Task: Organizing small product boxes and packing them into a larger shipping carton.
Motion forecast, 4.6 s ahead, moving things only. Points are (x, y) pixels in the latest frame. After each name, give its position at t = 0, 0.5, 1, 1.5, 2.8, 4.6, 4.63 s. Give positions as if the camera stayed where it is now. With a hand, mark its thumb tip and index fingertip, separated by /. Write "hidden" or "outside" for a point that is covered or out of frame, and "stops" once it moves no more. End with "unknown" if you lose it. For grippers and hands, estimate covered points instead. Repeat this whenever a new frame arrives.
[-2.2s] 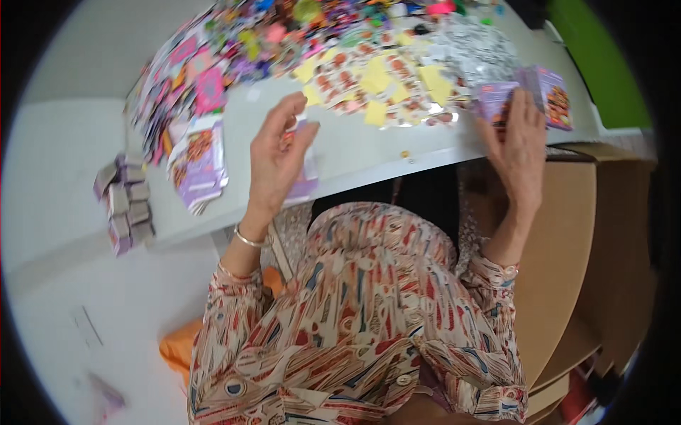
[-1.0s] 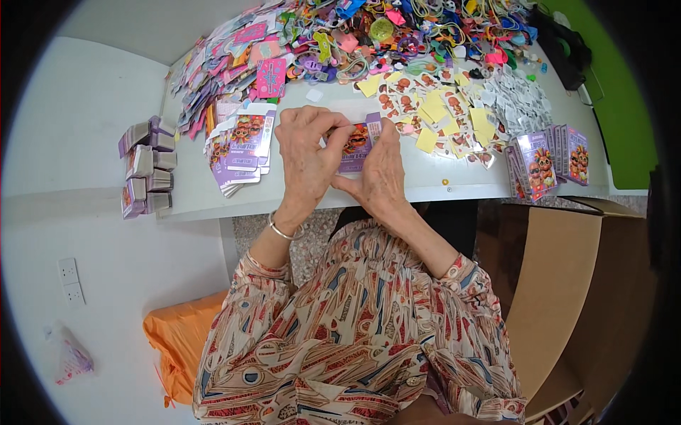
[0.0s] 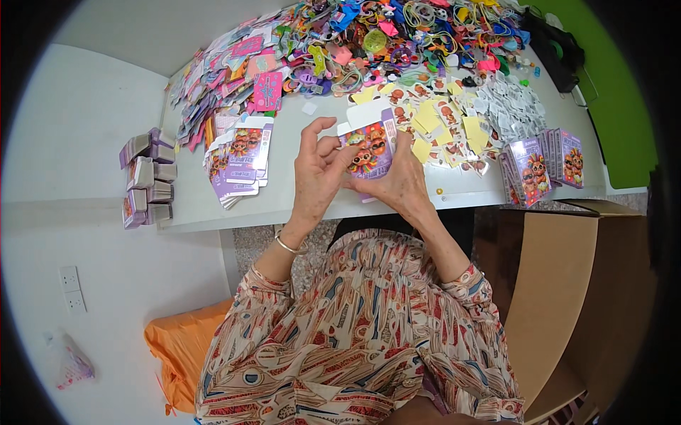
purple cartoon product box: (368, 149) (368, 157) (381, 162) (394, 183) (398, 194) (440, 155) (439, 156)
left hand: (355, 148)/(341, 119) (352, 154)/(354, 138) (362, 152)/(355, 119) (370, 182)/(378, 152) (378, 169)/(385, 161) (375, 144)/(382, 141) (361, 135)/(367, 131)
right hand: (352, 179)/(390, 139) (360, 181)/(395, 134) (367, 186)/(381, 154) (382, 204)/(380, 169) (387, 214)/(384, 177) (420, 183)/(457, 140) (421, 185)/(457, 141)

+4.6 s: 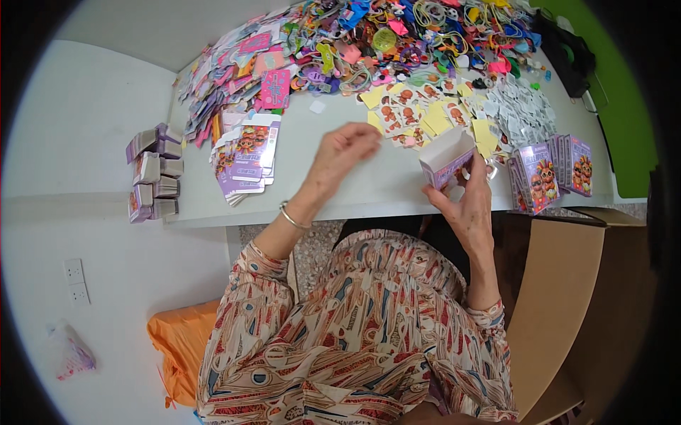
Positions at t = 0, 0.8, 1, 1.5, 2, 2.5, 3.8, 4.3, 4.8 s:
purple cartoon product box: (448, 159) (417, 163) (419, 163) (417, 170) (465, 187) (466, 174) (461, 171) (465, 167) (469, 165)
pink printed card: (275, 89) (331, 80) (383, 103) (409, 147) (462, 172) (462, 160) hidden hidden hidden
small white printed label: hidden hidden hidden hidden hidden hidden (498, 117) (492, 88) (493, 88)
left hand: (370, 136)/(376, 132) (309, 77)/(300, 65) (362, 105)/(351, 85) (386, 154)/(386, 148) (428, 127)/(421, 112) (433, 107)/(425, 101) (497, 112)/(489, 105) (490, 86)/(486, 84) (491, 83)/(486, 78)
right hand: (429, 189)/(467, 145) (414, 193)/(443, 143) (414, 192)/(444, 144) (413, 198)/(443, 154) (455, 213)/(493, 176) (455, 200)/(490, 168) (450, 200)/(490, 169) (452, 197)/(490, 171) (456, 191)/(492, 171)

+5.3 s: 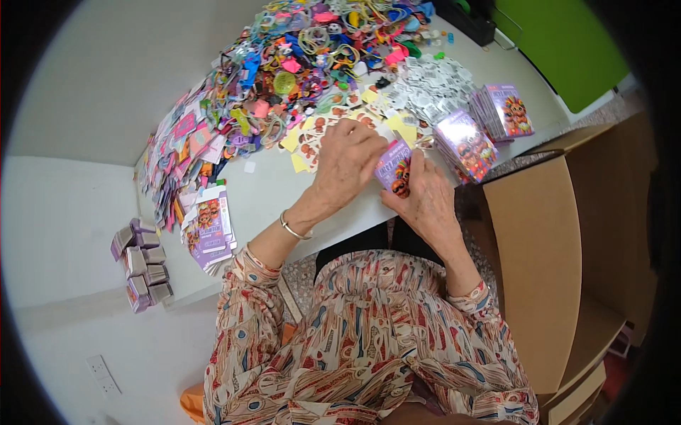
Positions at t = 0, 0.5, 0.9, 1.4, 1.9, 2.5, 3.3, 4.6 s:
purple cartoon product box: (395, 168) (389, 161) (385, 163) (371, 166) (374, 169) (374, 173) (385, 162) (375, 165)
yellow-green translucent round toy: (284, 82) (284, 82) (286, 84) (331, 118) (356, 144) hidden hidden hidden
left hand: (377, 148)/(382, 142) (285, 76)/(279, 68) (279, 78)/(276, 74) (317, 115)/(314, 112) (343, 149)/(340, 146) (363, 179)/(363, 168) (329, 97)/(329, 91) (365, 174)/(354, 141)
right hand: (389, 192)/(415, 158) (387, 190)/(412, 156) (385, 192)/(410, 157) (371, 195)/(395, 154) (371, 196)/(396, 155) (372, 198)/(394, 153) (383, 188)/(410, 149) (364, 189)/(396, 137)

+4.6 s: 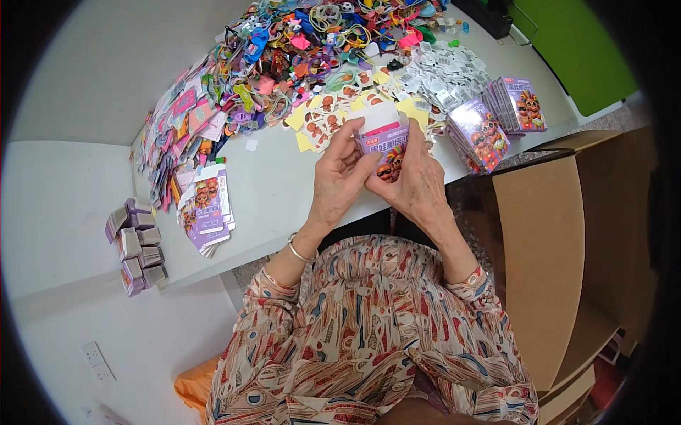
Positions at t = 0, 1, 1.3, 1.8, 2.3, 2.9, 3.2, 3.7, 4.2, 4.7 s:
purple cartoon product box: (384, 148) (380, 169) (378, 172) (380, 175) (400, 158) (488, 127) (485, 126) (481, 123) (482, 121) (492, 128)
stack of purple product boxes: (478, 135) (478, 135) (478, 135) (478, 135) (478, 135) (478, 135) (475, 133) (475, 130) (471, 121) (486, 139)
left hand: (375, 155)/(364, 121) (365, 156)/(369, 148) (364, 159)/(367, 148) (358, 178)/(366, 154) (377, 148)/(379, 133) (461, 104)/(455, 97) (448, 95)/(451, 100) (464, 125)/(454, 104) (459, 117)/(436, 89) (424, 123)/(396, 91)
right hand: (371, 172)/(407, 121) (375, 190)/(393, 130) (377, 194)/(393, 134) (372, 194)/(388, 135) (384, 181)/(413, 121) (472, 168)/(509, 134) (476, 161)/(508, 132) (477, 166)/(505, 133) (453, 153)/(494, 124) (460, 244)/(497, 209)

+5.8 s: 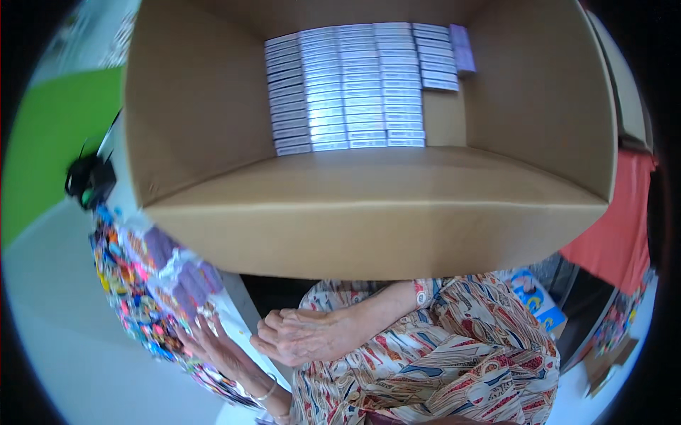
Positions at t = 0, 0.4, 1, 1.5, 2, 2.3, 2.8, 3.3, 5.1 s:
purple cartoon product box: (170, 297) (170, 297) (170, 284) (181, 288) hidden hidden hidden hidden hidden
stack of purple product boxes: (186, 289) (186, 289) (180, 276) (191, 279) (200, 300) (190, 308) (205, 283) (203, 285) (200, 270)
left hand: (193, 328)/(177, 323) (216, 336)/(199, 322) (174, 299)/(189, 266) (193, 292)/(190, 273) (213, 314)/(202, 293) (196, 327)/(178, 291) (227, 289)/(169, 264) (209, 299)/(162, 273) (203, 279)/(190, 254)
right hand: (292, 342)/(269, 333) (282, 348)/(254, 333) (158, 275)/(193, 232) (194, 283)/(193, 229) (231, 303)/(188, 272) (212, 327)/(180, 273) (242, 297)/(180, 242) (243, 287)/(179, 244) (220, 290)/(189, 244)

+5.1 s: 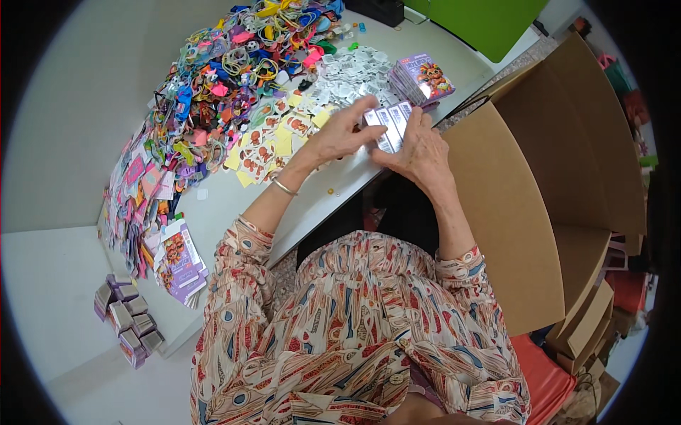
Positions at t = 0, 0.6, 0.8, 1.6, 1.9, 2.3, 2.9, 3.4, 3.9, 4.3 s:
stack of purple product boxes: (388, 129) (391, 123) (394, 122) (592, 160) (569, 210) (515, 243) (495, 241) stops
left hand: (380, 134)/(377, 113) (383, 130)/(387, 106) (384, 131)/(388, 106) (495, 198)/(517, 172) (530, 212)/(547, 190) (519, 222)/(534, 198) (528, 222)/(523, 210) (517, 215)/(523, 214) (509, 187)/(516, 163) (414, 68)/(367, 50)
right hand: (375, 153)/(416, 115) (384, 149)/(417, 117) (385, 149)/(418, 120) (595, 178)/(609, 159) (569, 223)/(585, 209) (512, 258)/(521, 239) (491, 256)/(504, 233) (495, 253)/(510, 235) (494, 252)/(505, 240) (490, 255)/(504, 235)

